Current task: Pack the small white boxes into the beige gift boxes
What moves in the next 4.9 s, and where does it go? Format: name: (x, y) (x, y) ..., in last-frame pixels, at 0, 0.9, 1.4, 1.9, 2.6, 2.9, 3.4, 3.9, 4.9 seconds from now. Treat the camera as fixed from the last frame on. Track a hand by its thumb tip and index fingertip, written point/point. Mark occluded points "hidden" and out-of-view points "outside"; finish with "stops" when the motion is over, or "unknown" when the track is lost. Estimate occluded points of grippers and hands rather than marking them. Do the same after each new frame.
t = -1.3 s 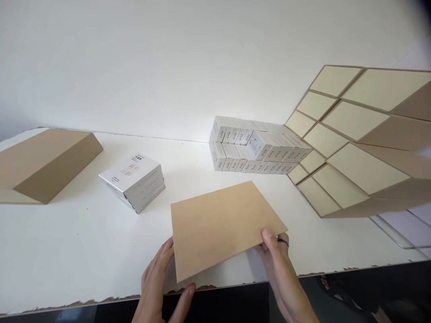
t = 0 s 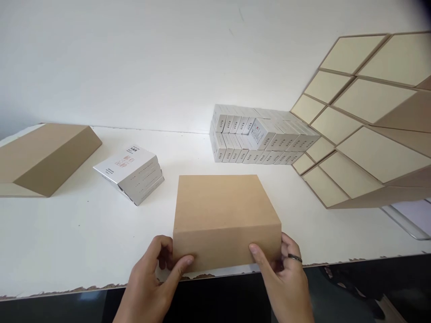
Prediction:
beige gift box: (226, 220) (227, 198) (222, 197) (222, 197) (222, 197) (222, 197) (212, 197) (211, 198) (219, 206)
small white box: (126, 166) (126, 166) (131, 167) (162, 191) (270, 222) (243, 196) (199, 210) (197, 211) (193, 213)
small white box: (139, 178) (139, 178) (141, 181) (173, 216) (204, 202) (201, 215) hidden hidden hidden
left hand: (191, 249)/(173, 263) (129, 177)/(107, 170) (133, 185)/(105, 166) (155, 225)/(128, 177) (194, 229)/(192, 184) (193, 240)/(198, 205) (178, 244)/(179, 175) (179, 244)/(179, 179) (162, 217)/(154, 180)
right hand: (256, 242)/(274, 230) (252, 135)/(244, 136) unknown

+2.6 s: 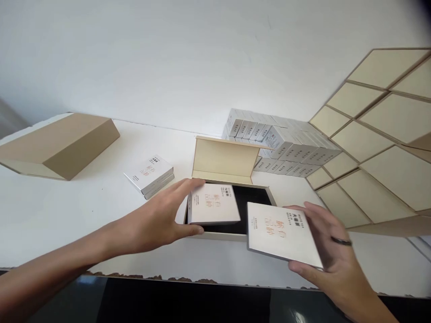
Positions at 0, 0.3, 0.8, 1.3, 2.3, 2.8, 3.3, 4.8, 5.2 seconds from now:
small white box: (283, 235) (257, 204) (208, 212) (206, 213) (202, 214) (205, 221) (190, 206) stops
small white box: (214, 205) (209, 217) hidden hidden hidden hidden hidden hidden hidden
small white box: (149, 172) (149, 172) (149, 172) (149, 172) (149, 172) (147, 172) (205, 210) (258, 239) (266, 246)
small white box: (158, 187) (158, 187) (158, 187) (158, 187) (158, 187) (160, 181) hidden (222, 232) (224, 233)
left hand: (203, 230)/(204, 185) (201, 241)/(207, 207) (185, 243)/(191, 174) (186, 243)/(191, 179) (172, 213)/(168, 176) (156, 188)/(131, 165) (196, 227)/(175, 167) (240, 283)/(227, 198) (236, 283)/(229, 206)
right hand: (289, 249)/(305, 204) (262, 226)/(279, 179) (225, 219)/(226, 191) (215, 206)/(229, 190) (200, 241)/(215, 186) (206, 242)/(217, 188) (261, 253)/(276, 198) (256, 258)/(251, 188) (257, 266)/(261, 198)

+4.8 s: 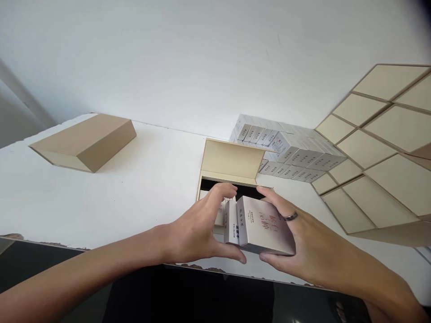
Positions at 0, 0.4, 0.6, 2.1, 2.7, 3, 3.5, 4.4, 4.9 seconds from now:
small white box: (266, 227) (273, 232) (280, 254) (254, 207) (255, 207) (250, 212) (252, 217) stops
small white box: (232, 223) (234, 224) (245, 222) (228, 213) stops
left hand: (249, 265)/(238, 192) (246, 264)/(240, 199) (249, 266)/(245, 190) (229, 236)/(230, 207) (232, 232)/(230, 204) (232, 233)/(228, 206) (233, 232)/(230, 207) (233, 231)/(229, 208) (232, 231)/(230, 201)
right hand: (262, 248)/(259, 186) (264, 255)/(269, 195) (266, 279)/(287, 206) (258, 224)/(247, 183) (253, 224)/(244, 193) (252, 246)/(240, 206) (251, 241)/(245, 223) (248, 240)/(243, 224) (246, 238)/(248, 226)

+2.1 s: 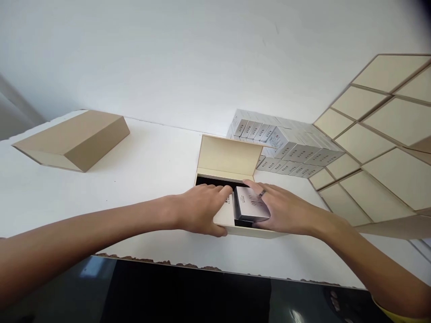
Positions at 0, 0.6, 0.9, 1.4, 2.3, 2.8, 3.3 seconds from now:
small white box: (251, 205) (252, 205) (247, 209) (249, 214) stops
left hand: (225, 235)/(226, 205) (228, 231)/(226, 201) (229, 231)/(225, 204) (229, 230)/(226, 204) (229, 230)/(226, 206) (228, 229)/(226, 198) (229, 230)/(226, 195)
right hand: (255, 221)/(244, 179) (249, 222)/(241, 190) (248, 244)/(236, 203) (248, 239)/(242, 221) (245, 238)/(239, 222) (242, 236)/(245, 223) (241, 237)/(243, 224)

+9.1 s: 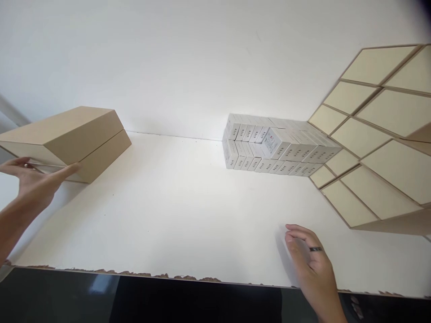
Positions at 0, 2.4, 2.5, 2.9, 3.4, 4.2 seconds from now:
beige gift box: (401, 172) outside (402, 247) (252, 252) (236, 232) (234, 233)
right hand: (287, 236)/(286, 236) outside/(430, 257) (401, 309)/(366, 277) unknown

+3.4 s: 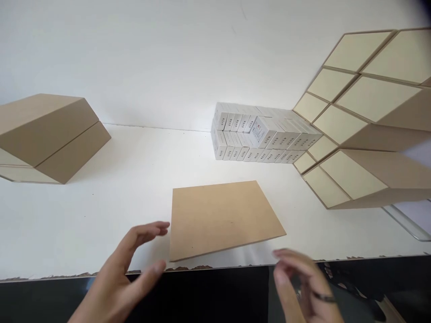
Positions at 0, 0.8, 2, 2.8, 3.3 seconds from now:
beige gift box: (226, 220) (223, 222) (224, 210) (199, 216) (199, 217)
left hand: (165, 250)/(161, 229) (171, 253)/(169, 250) (172, 252)/(176, 240) (150, 253)/(146, 259) (155, 252)/(150, 252)
right hand: (273, 260)/(283, 242) (255, 246)/(273, 240) (301, 214)/(274, 196) (244, 147)/(253, 141) (259, 137)/(288, 131)

